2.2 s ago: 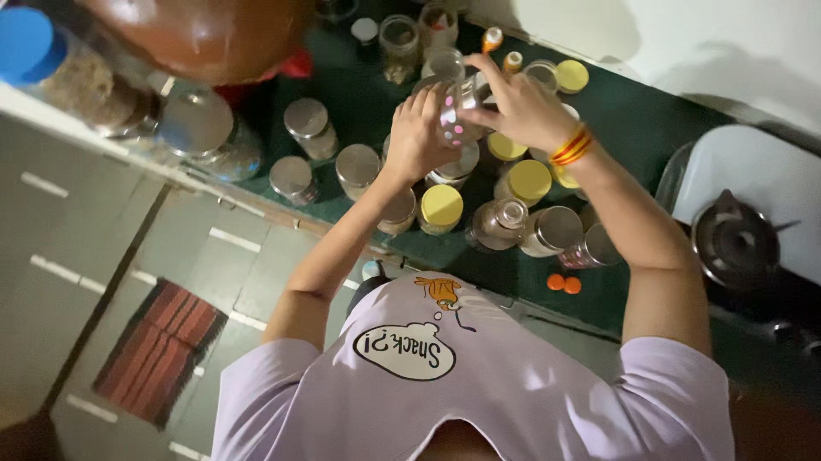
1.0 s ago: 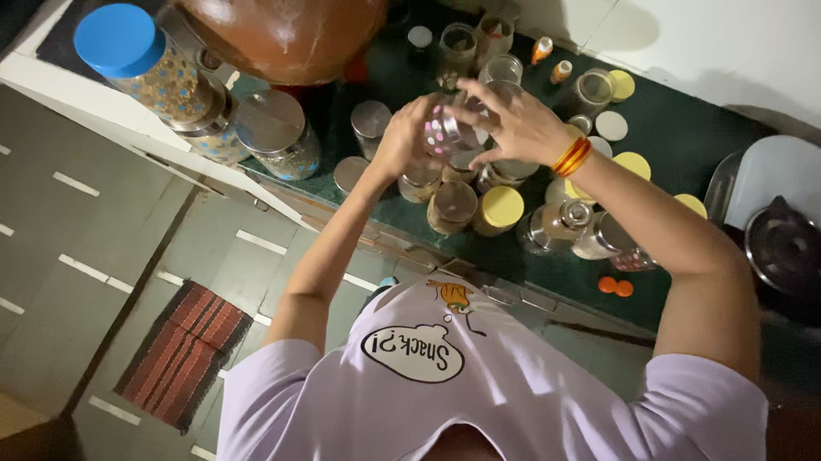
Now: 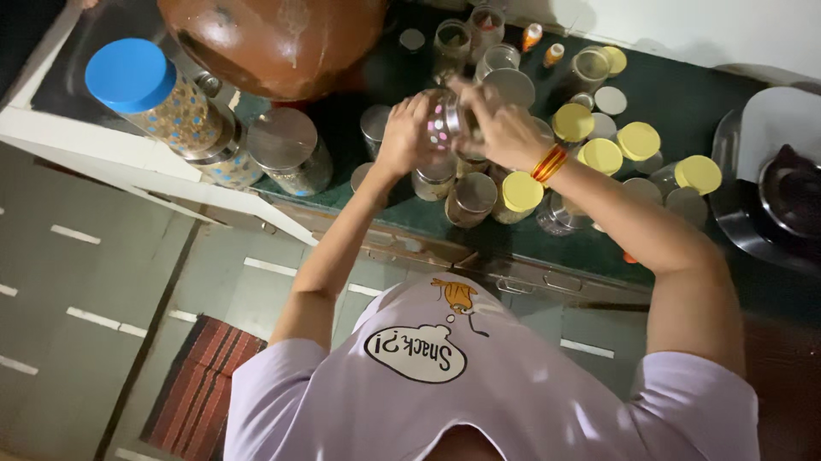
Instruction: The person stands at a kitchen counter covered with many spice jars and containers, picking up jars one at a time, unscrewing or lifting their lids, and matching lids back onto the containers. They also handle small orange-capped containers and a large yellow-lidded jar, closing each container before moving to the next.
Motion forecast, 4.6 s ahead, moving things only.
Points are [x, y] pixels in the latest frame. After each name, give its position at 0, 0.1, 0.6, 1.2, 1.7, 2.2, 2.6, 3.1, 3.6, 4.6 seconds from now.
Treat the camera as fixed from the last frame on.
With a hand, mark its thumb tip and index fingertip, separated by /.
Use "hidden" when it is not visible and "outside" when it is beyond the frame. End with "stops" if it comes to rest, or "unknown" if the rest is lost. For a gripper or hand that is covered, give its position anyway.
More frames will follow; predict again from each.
pink polka-dot glass jar: [434, 125] [436, 128] [448, 123] [447, 104] [423, 53] [415, 85] [413, 95] [426, 89] stops
steel lid of polka-dot jar: [459, 120] [465, 124] [472, 115] [466, 91] [438, 36] [421, 75] [412, 85] [424, 78] stops
glass jar of dark spice: [585, 72] [585, 72] [585, 72] [585, 72] [585, 72] [585, 72] [585, 72] [585, 72] [585, 72] [594, 52]
steel lid of dark spice jar: [609, 100] [609, 100] [609, 100] [609, 100] [609, 100] [609, 100] [609, 100] [609, 100] [609, 100] [620, 82]
left hand: [441, 154]/[442, 91] [444, 160]/[450, 94] [457, 145]/[450, 91] [458, 129]/[443, 74] [433, 78]/[414, 25] [414, 97]/[400, 59] [417, 104]/[403, 67] [490, 93]/[490, 54] [617, 116]/[632, 78] [608, 75]/[607, 49]
right hand: [457, 139]/[456, 89] [461, 160]/[447, 111] [462, 131]/[461, 100] [454, 92]/[461, 69] [429, 53]/[432, 14] [419, 87]/[415, 55] [418, 90]/[409, 60] [501, 102]/[507, 53] [649, 113]/[670, 75] [624, 96]/[602, 77]

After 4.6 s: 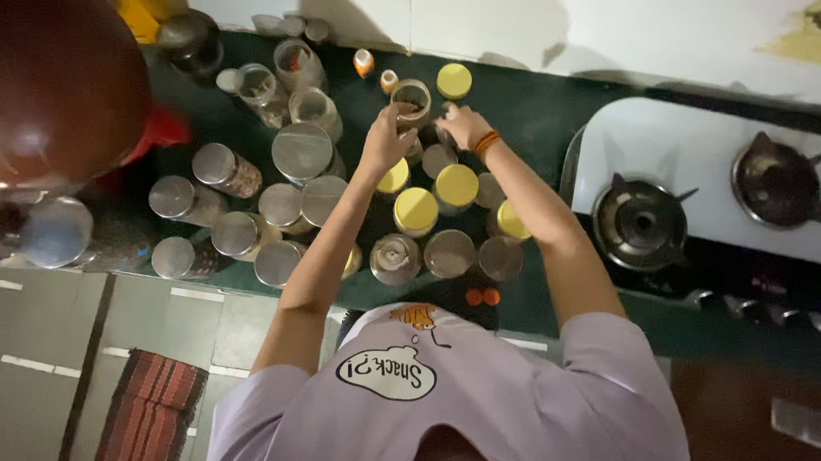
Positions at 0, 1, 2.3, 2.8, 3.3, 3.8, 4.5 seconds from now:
glass jar of dark spice: [409, 105] [427, 99] [254, 181] [244, 190] [260, 195] stops
steel lid of dark spice jar: [449, 125] [488, 109] [280, 171] [231, 184] [236, 192] [252, 189] [247, 191]
left hand: [415, 132]/[409, 108] [439, 118]/[420, 76] [274, 200]/[221, 162] [262, 201]/[216, 166] [275, 206]/[234, 169] [281, 207]/[243, 180] [280, 209]/[252, 186]
right hand: [458, 136]/[435, 120] [491, 121]/[486, 84] [292, 202]/[262, 145] [245, 208]/[202, 171] [253, 211]/[210, 182] [226, 195]/[242, 155] [228, 205]/[234, 151]

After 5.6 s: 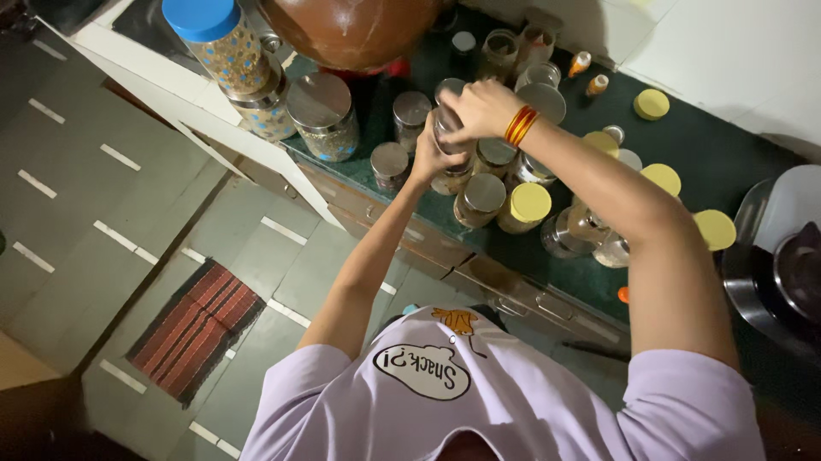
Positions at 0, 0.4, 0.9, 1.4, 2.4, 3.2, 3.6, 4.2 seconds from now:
glass jar of dark spice: [450, 136] [453, 136] [457, 132] [445, 146] [408, 194] [454, 213] stops
steel lid of dark spice jar: [450, 123] [455, 124] [459, 115] [448, 131] [412, 181] [448, 209] stops
steel lid of whole spice jar: [672, 212] [672, 212] [672, 212] [672, 212] [672, 212] [672, 212] [673, 226] [674, 244]
left hand: [467, 154]/[452, 118] [468, 153]/[450, 111] [475, 149]/[451, 110] [461, 163]/[430, 115] [416, 208]/[391, 175] [506, 228]/[494, 201] [618, 235]/[625, 210] [669, 221]/[682, 199]
right hand: [445, 144]/[456, 98] [456, 150]/[439, 105] [449, 139]/[445, 97] [432, 154]/[442, 102] [401, 204]/[400, 164] [514, 214]/[531, 180] [665, 210]/[680, 189] [668, 236]/[686, 207]

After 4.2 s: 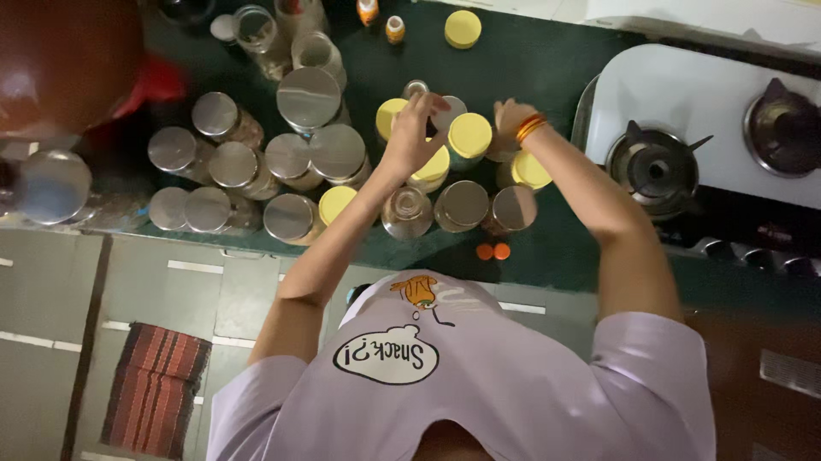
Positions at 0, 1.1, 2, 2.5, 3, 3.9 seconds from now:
clear glass jar of whole spices: [264, 41] [264, 41] [285, 32] outside [279, 34] [370, 120]
steel lid of whole spice jar: [503, 145] [433, 42] [315, 4] outside [312, 1] [366, 82]
left hand: [445, 131]/[443, 106] [300, 93]/[284, 68] [302, 51]/[248, 3] [298, 10]/outside [307, 65]/outside [372, 123]/[354, 76]
right hand: [492, 140]/[499, 106] [426, 75]/[400, 26] [305, 31]/outside [308, 25]/outside [292, 37]/outside [377, 114]/[336, 62]

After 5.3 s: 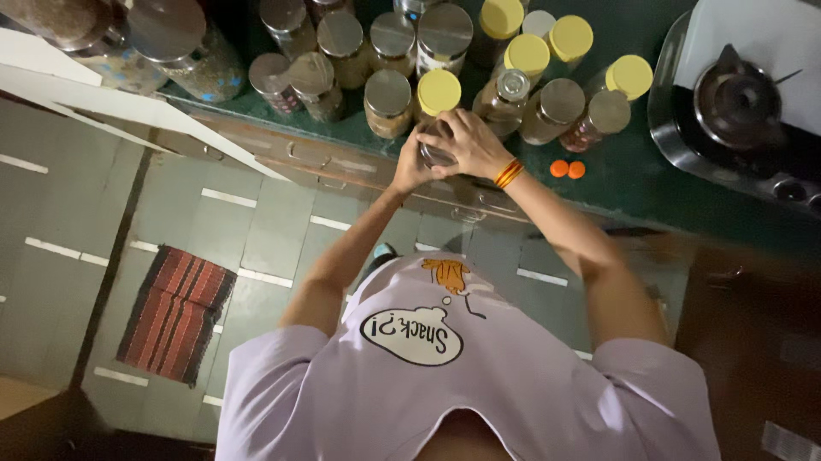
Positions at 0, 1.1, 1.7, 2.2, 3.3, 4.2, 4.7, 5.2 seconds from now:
clear glass jar of whole spices: [434, 154] [420, 147] [416, 147] [418, 142] [421, 137] [431, 131] [461, 144] [461, 144]
steel lid of whole spice jar: [437, 141] [422, 138] [417, 138] [423, 129] [426, 124] [440, 120] [447, 132] [447, 132]
left hand: [448, 169]/[431, 120] [437, 160]/[419, 120] [437, 162]/[413, 124] [435, 160]/[418, 120] [430, 155]/[410, 125] [419, 170]/[401, 138] [487, 183]/[492, 160] [556, 197]/[570, 180]
right hand: [434, 164]/[415, 134] [420, 161]/[407, 115] [412, 156]/[412, 110] [420, 159]/[409, 111] [405, 142]/[420, 99] [408, 137]/[453, 93] [535, 168]/[549, 154] [568, 179]/[572, 165]

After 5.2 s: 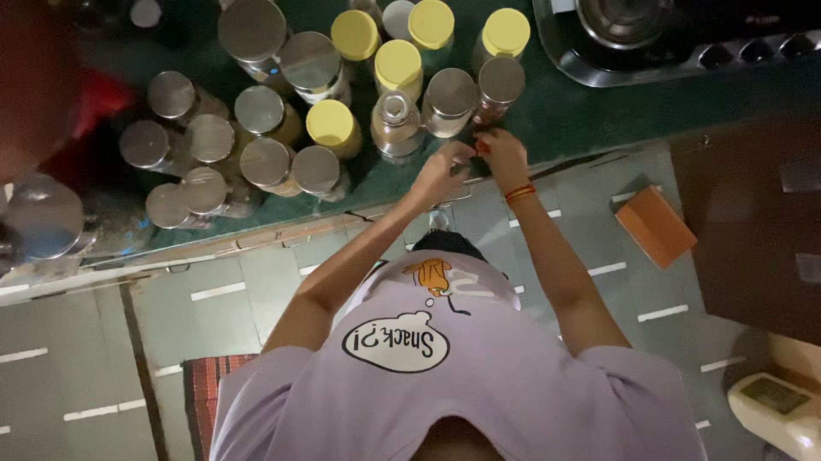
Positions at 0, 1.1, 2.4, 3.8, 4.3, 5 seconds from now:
small orange spice bottle: hidden outside [436, 26] [440, 96] [437, 101] [485, 96]
small orange cap: [481, 147] outside [451, 11] [448, 88] hidden hidden
left hand: [467, 171]/[472, 150] outside [450, 45]/[439, 0] [453, 111]/[447, 83] [438, 106]/[434, 73] [482, 105]/[485, 69]
right hand: [481, 147]/[478, 133] outside [458, 24]/outside [443, 82]/[444, 64] [439, 75]/[439, 61] [487, 73]/[486, 62]

